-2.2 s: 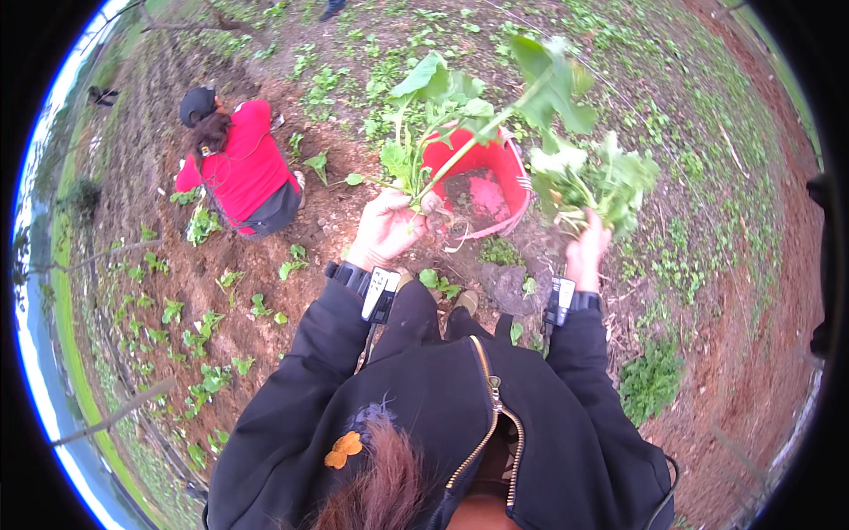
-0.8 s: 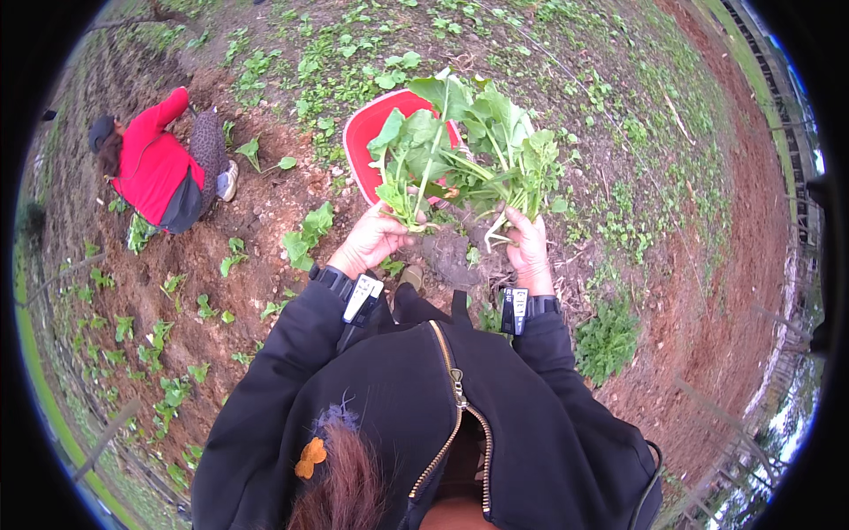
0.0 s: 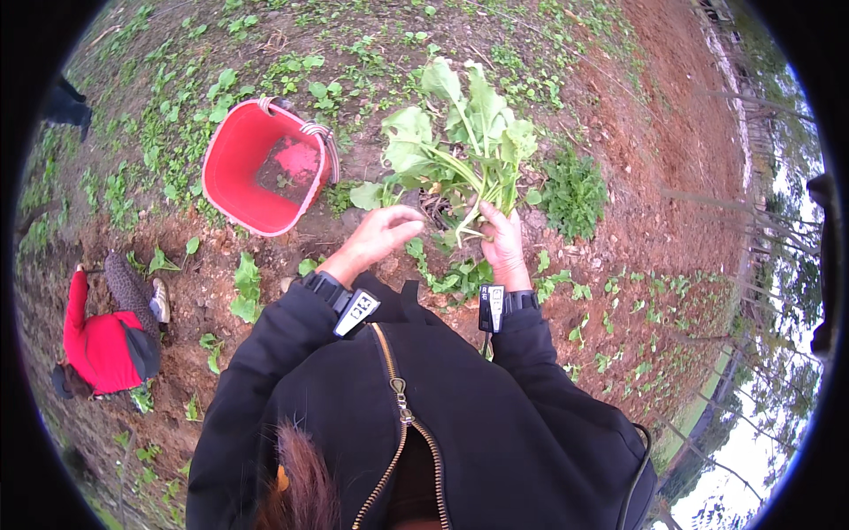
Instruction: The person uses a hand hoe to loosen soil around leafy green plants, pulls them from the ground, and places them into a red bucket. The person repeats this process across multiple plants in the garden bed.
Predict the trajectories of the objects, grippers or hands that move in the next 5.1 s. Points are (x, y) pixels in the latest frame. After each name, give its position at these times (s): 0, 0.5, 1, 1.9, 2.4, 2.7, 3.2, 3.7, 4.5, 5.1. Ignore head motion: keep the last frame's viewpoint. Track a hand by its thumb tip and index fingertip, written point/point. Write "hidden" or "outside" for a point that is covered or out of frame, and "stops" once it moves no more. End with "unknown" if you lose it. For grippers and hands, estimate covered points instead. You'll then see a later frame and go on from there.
bunch of leafy green seedlings: (467, 143) (388, 138) (356, 148) (220, 188) (217, 202) (220, 228) (206, 250) (144, 329) (160, 389) (175, 339)
left hand: (417, 231)/(419, 220) (387, 229)/(391, 209) (387, 213)/(389, 205) (279, 212)/(275, 197) (279, 229)/(276, 215) (281, 243)/(277, 229) (262, 273)/(258, 256) (179, 356)/(180, 343) (169, 371)/(170, 362) (185, 335)/(187, 326)
right hand: (484, 202)/(480, 194) (433, 191)/(418, 180) (403, 217)/(390, 196) (455, 187)/(457, 184) (339, 257)/(338, 225) (323, 230)/(313, 251) (242, 259)/(244, 248) (161, 345)/(163, 328) (413, 169)/(426, 163) (456, 199)/(466, 201)

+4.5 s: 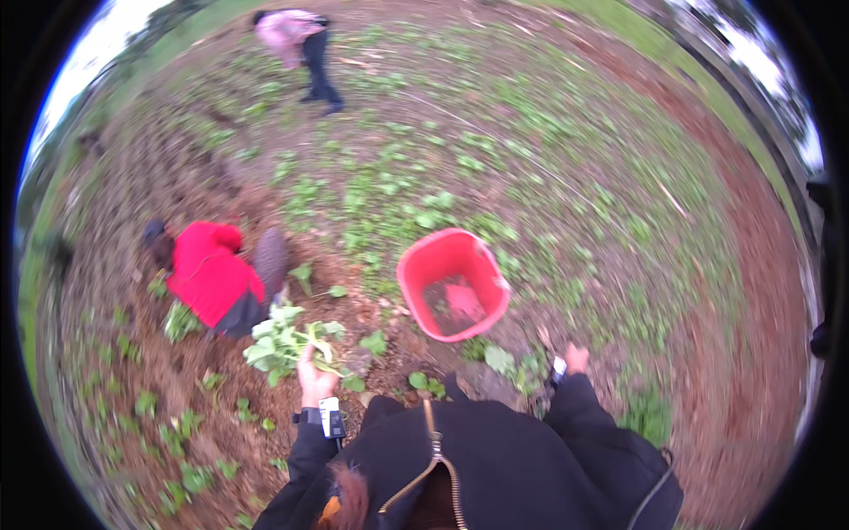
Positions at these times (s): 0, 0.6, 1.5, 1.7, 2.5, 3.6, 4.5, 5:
bunch of leafy green seedlings: (285, 343) (345, 331) (292, 370) (275, 377) outside (174, 490) (113, 441) (91, 389)
left hand: (310, 343)/(317, 339) (355, 337)/(362, 333) (313, 364)/(319, 358) (293, 369)/(298, 365) (247, 517)/(245, 512) (176, 487)/(175, 483) (116, 439)/(117, 435) (94, 385)/(96, 382)
right hand: (559, 349)/(569, 350) (574, 384)/(578, 389) (536, 339)/(536, 343) (522, 336)/(524, 341) (332, 305)/(337, 305) (226, 310)/(228, 312) (160, 355)/(164, 355) (139, 322)/(142, 325)

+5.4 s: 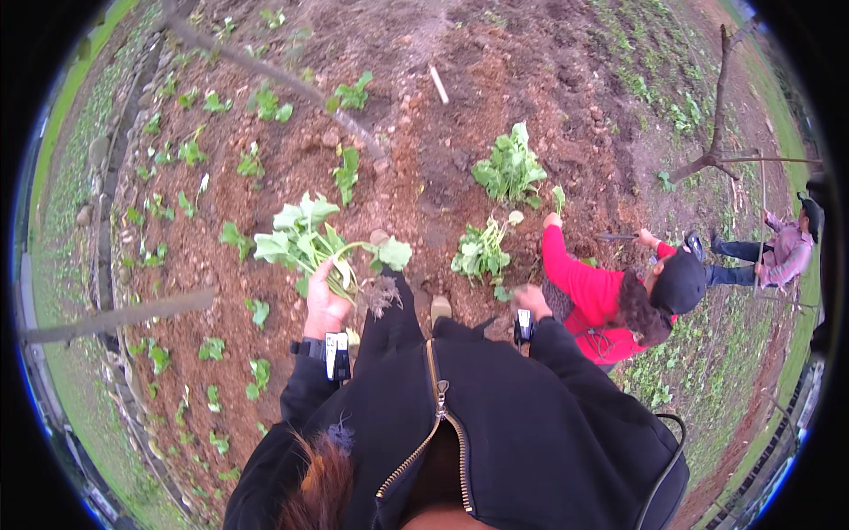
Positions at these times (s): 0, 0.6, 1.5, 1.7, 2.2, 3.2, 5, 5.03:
bunch of leafy green seedlings: (308, 242) (363, 105) (391, 83) (396, 98) (389, 103) (394, 135) (391, 170) (390, 170)
wooden-handled hand hoe: (438, 83) (438, 83) (438, 83) (438, 83) (433, 67) (502, 214) (476, 324) (476, 325)
left hand: (330, 259)/(339, 253) (369, 109)/(376, 110) (407, 99)/(404, 103) (413, 116)/(409, 123) (409, 123)/(405, 129) (404, 158)/(406, 155) (401, 202)/(399, 200) (401, 201)/(398, 199)
right hand: (511, 296)/(515, 293) (469, 181)/(468, 182) (449, 97)/(461, 99) (446, 104)/(460, 104) (430, 77)/(433, 81) (481, 233)/(480, 237) (458, 353)/(462, 356) (458, 354)/(463, 358)

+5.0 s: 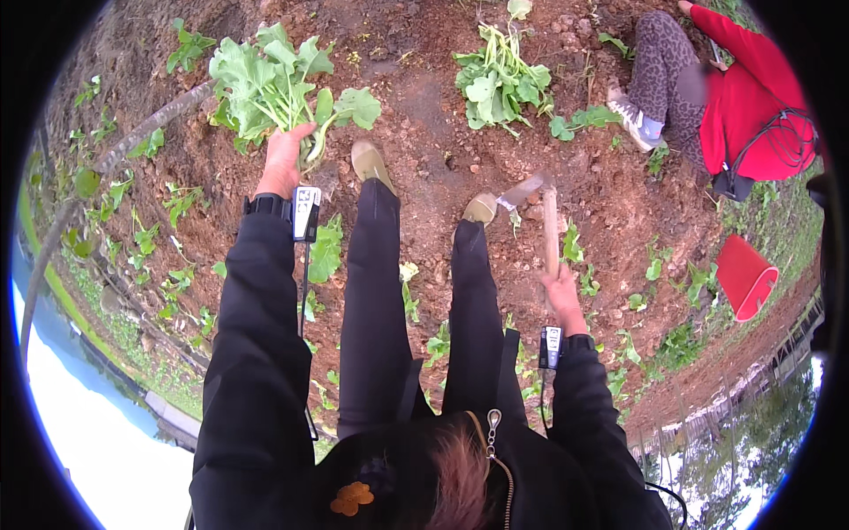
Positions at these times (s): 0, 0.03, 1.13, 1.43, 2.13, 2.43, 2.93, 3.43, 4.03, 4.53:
bunch of leafy green seedlings: (275, 87) (275, 87) (335, 104) stops
wooden-handled hand hoe: (550, 225) (551, 224) (510, 161) (520, 170) (522, 174) (495, 184) (490, 166) (465, 165) (482, 185) (485, 166)
broad-leaved green seedling: hidden hidden hidden hidden (380, 153) (381, 171) (373, 147) (353, 165) (360, 157) (379, 139)
left hand: (312, 125)/(310, 122) (312, 122)/(310, 120) (352, 131)/(347, 129) (354, 155)/(353, 155) (389, 184)/(392, 183) (389, 196)/(395, 197) (392, 172)/(394, 165) (382, 175)/(376, 167) (394, 172)/(390, 162) (419, 161)/(417, 154)
right hand: (541, 269)/(549, 267) (542, 269)/(550, 267) (533, 197)/(543, 188) (536, 196)/(543, 187) (529, 215)/(544, 210) (498, 222)/(511, 218) (502, 200)/(510, 193) (487, 196)/(494, 188) (496, 211)/(504, 204) (500, 196)/(509, 189)

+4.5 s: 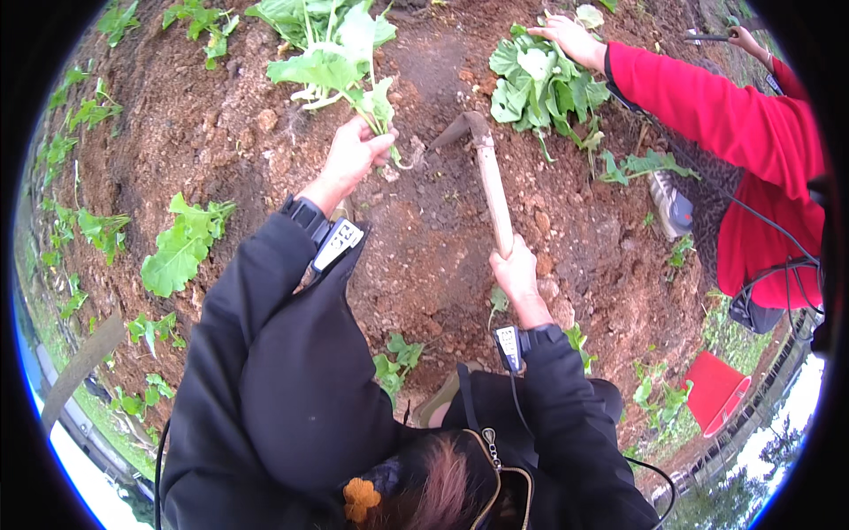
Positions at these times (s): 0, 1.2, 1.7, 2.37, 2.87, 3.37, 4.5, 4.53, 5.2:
wooden-handled hand hoe: (494, 185) (480, 225) (528, 232) (507, 213) (467, 176) (573, 202) (575, 181) (581, 168) (542, 54)
broad-leaved green seedling: (345, 73) (442, 97) (424, 111) (439, 174) (449, 194) (427, 160) (446, 91) stops
left hand: (391, 136)/(392, 127) (423, 159)/(431, 141) (417, 172)/(424, 155) (411, 193)/(421, 178) (410, 195)/(423, 187) (401, 173)/(410, 159) (355, 115)/(347, 92) (344, 106)/(329, 78) (252, 75)/(258, 67)
right hand: (493, 251)/(507, 245) (466, 282)/(482, 280) (498, 293)/(510, 289) (486, 272)/(498, 271) (456, 252)/(466, 241) (511, 274)/(523, 272) (548, 256)/(563, 252) (556, 244)/(571, 241) (562, 115)/(580, 108)

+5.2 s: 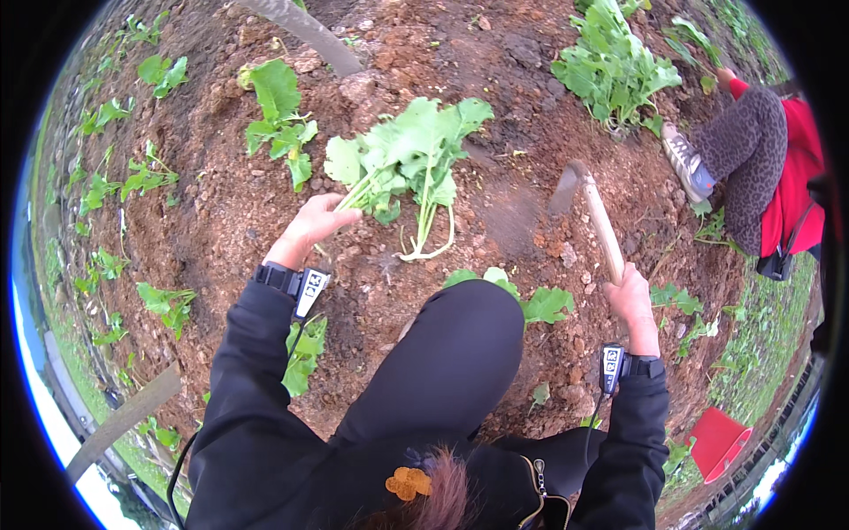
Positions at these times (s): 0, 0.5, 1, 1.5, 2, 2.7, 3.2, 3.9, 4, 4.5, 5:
wooden-handled hand hoe: (601, 223) (594, 203) (568, 91) (574, 112) (527, 130) (573, 74) (538, 132) (536, 168) (535, 167) (548, 191) (550, 174)
leafy seedling with curved root: (378, 170) (291, 125) (333, 94) (397, 108) (395, 101) (372, 95) (444, 33) (504, 73) (502, 75) (502, 74) (494, 65)
left hand: (356, 224)/(355, 206) (297, 201)/(303, 194) (379, 136)/(391, 129) (410, 150)/(408, 141) (396, 138)/(406, 145) (416, 125)/(419, 126) (465, 81)/(453, 76) (483, 115)/(479, 104) (482, 116)/(478, 104) (481, 117)/(479, 105) (498, 114)/(480, 92)
right hand: (608, 284)/(622, 274) (615, 256)/(624, 248) (549, 144)/(566, 148) (546, 175)/(559, 179) (525, 173)/(539, 174) (555, 143)/(568, 143) (550, 189)/(557, 187) (525, 221)/(538, 223) (525, 218)/(539, 220) (530, 245)/(537, 247) (530, 222)/(536, 225)

